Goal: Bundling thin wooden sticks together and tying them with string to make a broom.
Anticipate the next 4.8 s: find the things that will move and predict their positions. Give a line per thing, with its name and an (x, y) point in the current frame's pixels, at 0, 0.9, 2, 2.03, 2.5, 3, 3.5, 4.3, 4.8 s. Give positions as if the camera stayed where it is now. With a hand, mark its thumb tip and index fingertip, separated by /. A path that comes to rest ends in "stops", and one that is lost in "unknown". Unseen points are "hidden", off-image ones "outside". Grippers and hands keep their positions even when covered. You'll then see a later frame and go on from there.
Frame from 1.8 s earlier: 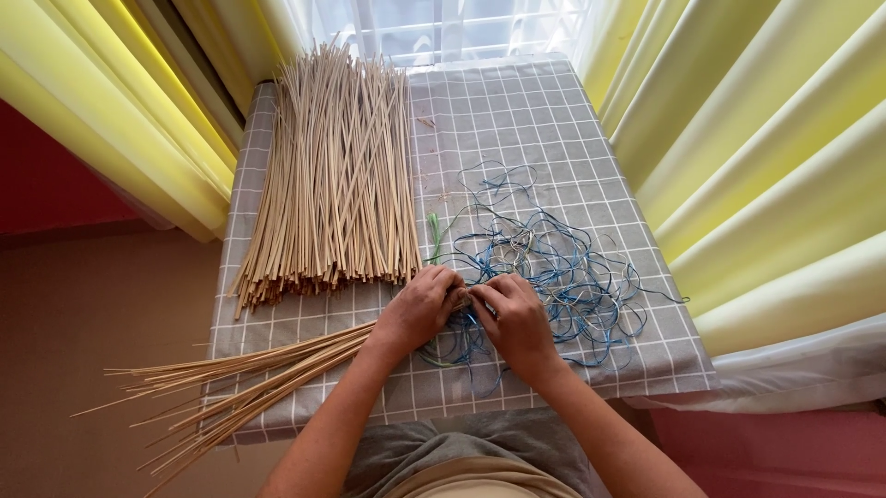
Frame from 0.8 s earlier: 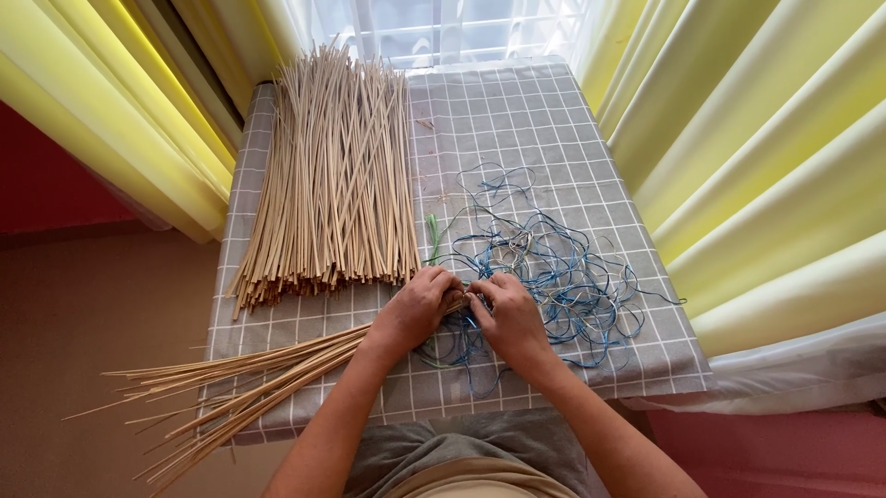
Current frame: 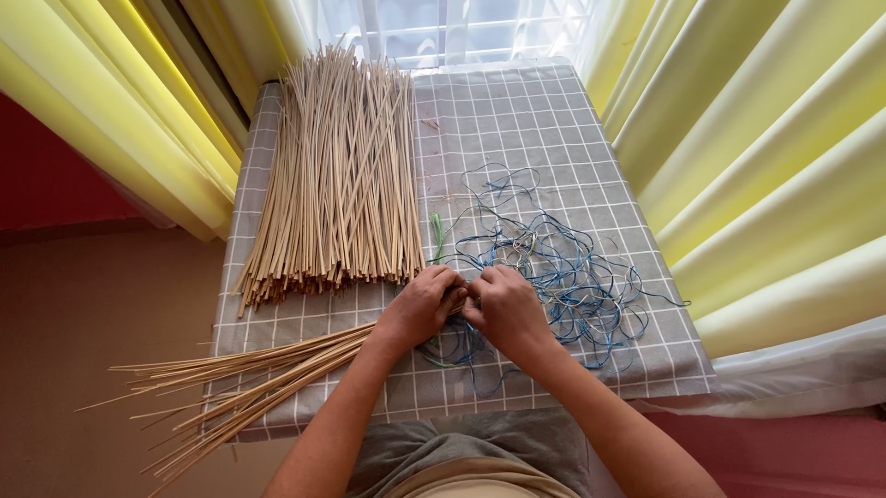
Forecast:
tied bundle of thin wooden sticks: (313, 357) (313, 356) (306, 354) (306, 354) (302, 362) (296, 348) (507, 270) (575, 96) (569, 117)
left hand: (464, 290)/(461, 292) (464, 289)/(457, 291) (455, 282)/(450, 279) (452, 289)/(445, 282) (408, 339)/(403, 314) (404, 353)/(439, 321) (549, 392)/(565, 387) (524, 431)/(541, 417) (504, 434)/(522, 429)
right hand: (467, 297)/(471, 298) (473, 305)/(479, 304) (478, 307)/(482, 308) (479, 307)/(483, 308) (519, 293)/(513, 287) (575, 285)/(554, 282) (549, 348)/(500, 355) (576, 117)/(594, 113) (569, 134)/(588, 131)

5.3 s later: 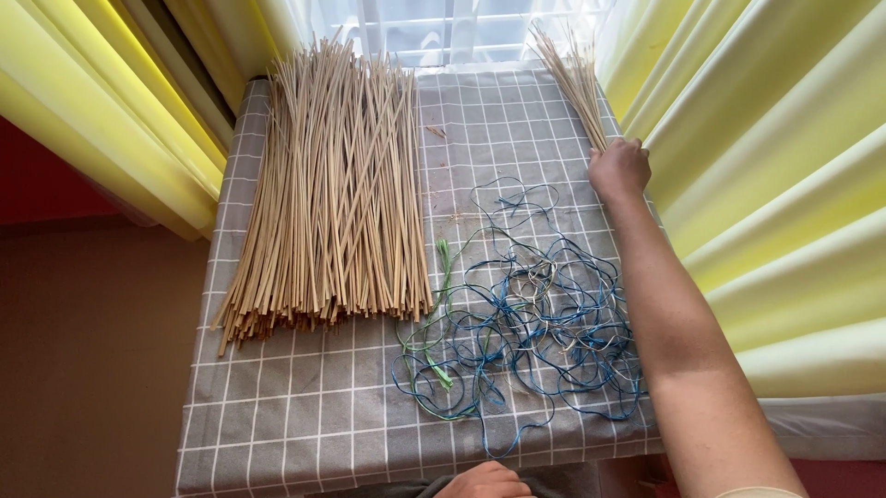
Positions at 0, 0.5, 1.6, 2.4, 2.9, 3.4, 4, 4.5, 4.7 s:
tied bundle of thin wooden sticks: (592, 127) (597, 135) (616, 138) stops
loose bunch of thin wooden sticks: hidden hidden hidden hidden (378, 164) (479, 232) (491, 194) (463, 239) (456, 233)
left hand: outside outside (567, 274)/(585, 219) (360, 218)/(351, 199) (375, 200)/(371, 209) (452, 212)/(455, 232) (418, 229)/(398, 235) (468, 291)/(468, 287) (473, 304)/(474, 296)
right hand: (593, 149)/(615, 149) (598, 168)/(616, 166) (557, 221)/(496, 211) (518, 266)/(534, 216) (492, 291)/(474, 273) (482, 288)/(464, 289) (510, 321)/(494, 317) (488, 315)/(474, 316) (488, 330)/(475, 325)

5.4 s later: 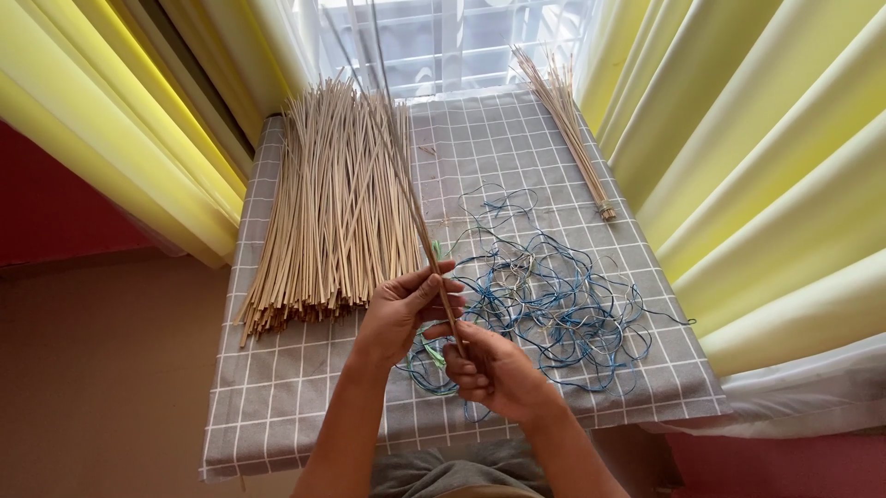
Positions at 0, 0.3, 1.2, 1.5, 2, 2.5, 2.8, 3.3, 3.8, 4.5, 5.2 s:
loose bunch of thin wooden sticks: (415, 214) (372, 206) (461, 215) (452, 214) (448, 216) (452, 212) (466, 210) (468, 207) (478, 213) (484, 220) (497, 221)
left hand: (437, 282)/(451, 266) (438, 295)/(441, 278) (343, 246)/(338, 250) (330, 245)/(315, 259) (412, 291)/(413, 301) (409, 265)/(403, 270) (384, 245)/(379, 249) (425, 266)/(431, 273) (423, 254)/(413, 260) (407, 245)/(390, 256) (421, 265)/(421, 265)
right hand: (459, 326)/(433, 334) (499, 303)/(464, 299) (483, 319)/(469, 329) (477, 321)/(461, 333) (457, 301)/(434, 315) (460, 324)/(450, 336) (471, 329)/(455, 326) (465, 296)/(445, 301) (470, 309)/(458, 322) (474, 314)/(463, 324) (481, 304)/(467, 313)

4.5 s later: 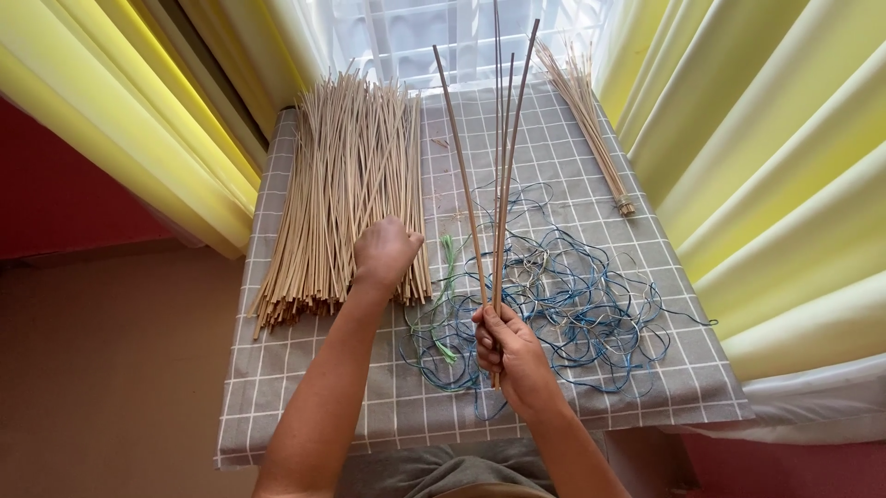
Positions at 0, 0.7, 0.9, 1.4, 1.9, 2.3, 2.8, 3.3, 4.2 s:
loose bunch of thin wooden sticks: (500, 214) (513, 216) (496, 211) (493, 212) (513, 206) (517, 201) (499, 213) (485, 220) (493, 215)
left hand: (421, 239)/(404, 250) (435, 260)/(435, 260) (452, 279)/(455, 274) (446, 268)/(448, 270) (439, 261)/(427, 269) (464, 262)/(467, 266) (466, 280)/(481, 279) (448, 274)/(455, 275) (374, 209)/(352, 220)
right hand: (488, 310)/(476, 320) (495, 300)/(481, 309) (476, 294)/(464, 302) (482, 308)/(472, 317) (498, 306)/(484, 304) (498, 298)/(478, 299) (480, 315)/(467, 313) (475, 319)/(465, 332) (480, 317)/(470, 330)

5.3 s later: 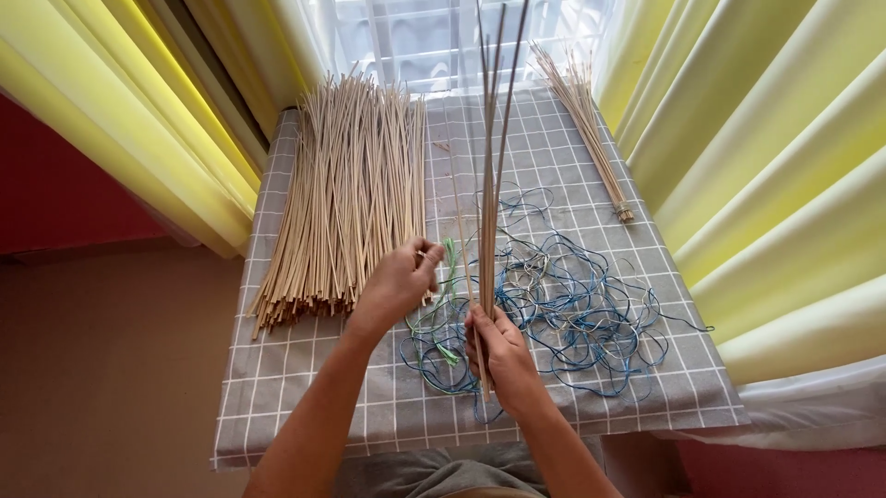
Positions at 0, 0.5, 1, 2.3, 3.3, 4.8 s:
loose bunch of thin wooden sticks: (490, 208) (502, 221) (504, 216) (517, 217) (475, 201) (514, 219)
left hand: (443, 254)/(440, 260) (375, 225)/(363, 241) (453, 259)/(458, 268) (418, 232)/(423, 239) (467, 287)/(466, 282) (426, 250)/(426, 254)
right hand: (475, 310)/(466, 323) (484, 314)/(470, 324) (479, 298)/(461, 303) (489, 306)/(477, 313) (468, 305)/(464, 300) (493, 299)/(480, 307)

